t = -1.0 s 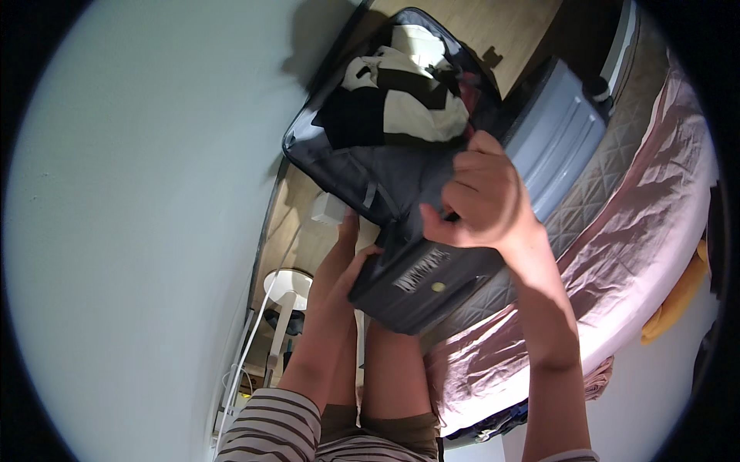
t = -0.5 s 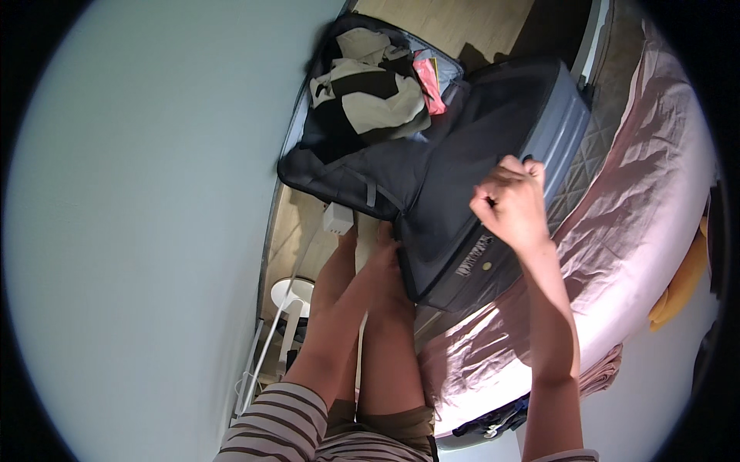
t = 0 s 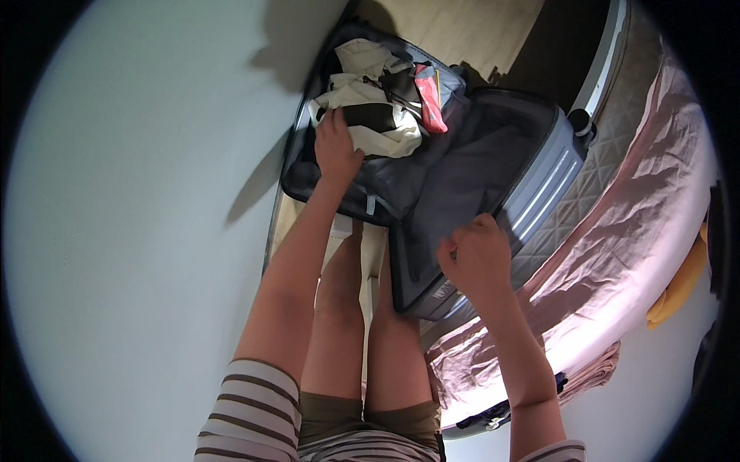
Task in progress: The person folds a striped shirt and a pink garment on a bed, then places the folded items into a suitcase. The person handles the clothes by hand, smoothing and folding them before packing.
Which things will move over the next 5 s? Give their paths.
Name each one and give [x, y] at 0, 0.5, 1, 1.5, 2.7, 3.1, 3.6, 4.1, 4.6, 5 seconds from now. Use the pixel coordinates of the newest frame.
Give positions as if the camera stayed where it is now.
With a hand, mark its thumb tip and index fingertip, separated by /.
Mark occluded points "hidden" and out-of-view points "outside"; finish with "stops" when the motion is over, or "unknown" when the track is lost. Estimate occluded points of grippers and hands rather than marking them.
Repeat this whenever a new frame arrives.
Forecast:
gray hard-shell suitcase: [430, 167] [446, 164] stops
bundle of olive, white and black clothes: [368, 104] [364, 109] [362, 113] [373, 123] [405, 358] outside [562, 431] [560, 401] [571, 390] [584, 372]
red-pink plastic pouch: [430, 98] [430, 98] [404, 84] [415, 89] hidden hidden hidden hidden hidden hidden
stack of folded pink cloth: [592, 372] [592, 372] [592, 372] [592, 372] [592, 372] [592, 372] [592, 372] [592, 372] [585, 406] [585, 416]
left hand: [360, 148]/[340, 111] [369, 155]/[372, 119] [350, 163]/[351, 148] [356, 163]/[347, 153] [289, 239]/[308, 189] outside/[518, 417] [582, 420]/[584, 392] [541, 366]/[578, 351] [548, 375]/[572, 343] [530, 363]/[567, 334]
right hand: [448, 242]/[460, 249] [421, 74]/[437, 77] [419, 92]/[453, 91] [422, 103]/[431, 88] [516, 230]/[528, 234] [519, 338]/[514, 332] [513, 378]/[512, 365] [529, 411]/[524, 395] [553, 394]/[559, 382] [547, 411]/[554, 397]

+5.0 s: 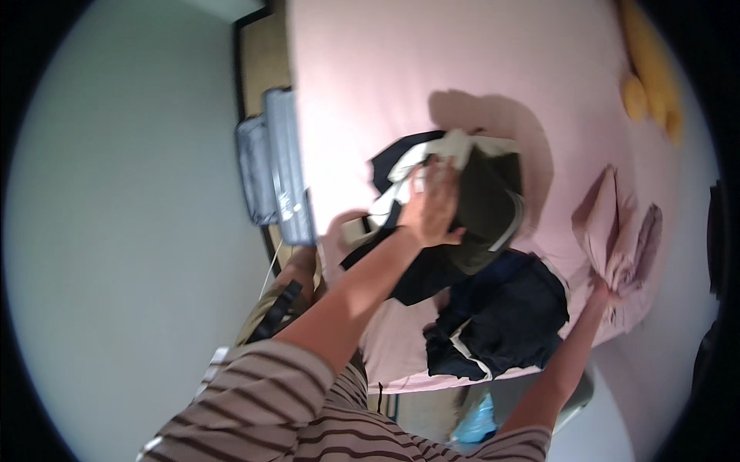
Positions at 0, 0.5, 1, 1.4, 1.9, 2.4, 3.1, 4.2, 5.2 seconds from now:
gray hard-shell suitcase: [275, 167] [275, 167] [275, 167] [311, 159] [303, 161] [270, 157] [264, 170] [257, 165] [263, 166]
stack of folded pink cloth: [619, 237] [610, 140] [309, 219] [305, 236] [312, 225] [306, 231] [320, 246] [306, 237] [296, 254]
left hand: [457, 233]/[449, 172] [414, 218]/[419, 203] [254, 228]/[253, 226] [268, 204]/[265, 201] [266, 216]/[266, 217] [263, 209]/[264, 210] [244, 204]/[247, 202] [247, 210]/[249, 207] [281, 209]/[281, 209]
right hand: [635, 288]/[633, 263] [686, 213]/[675, 187] [355, 238]/[361, 222] [327, 260]/[332, 253] [327, 273]/[331, 262] [330, 297]/[330, 280] [343, 306]/[352, 274] [320, 290]/[345, 258] [314, 296]/[343, 265]

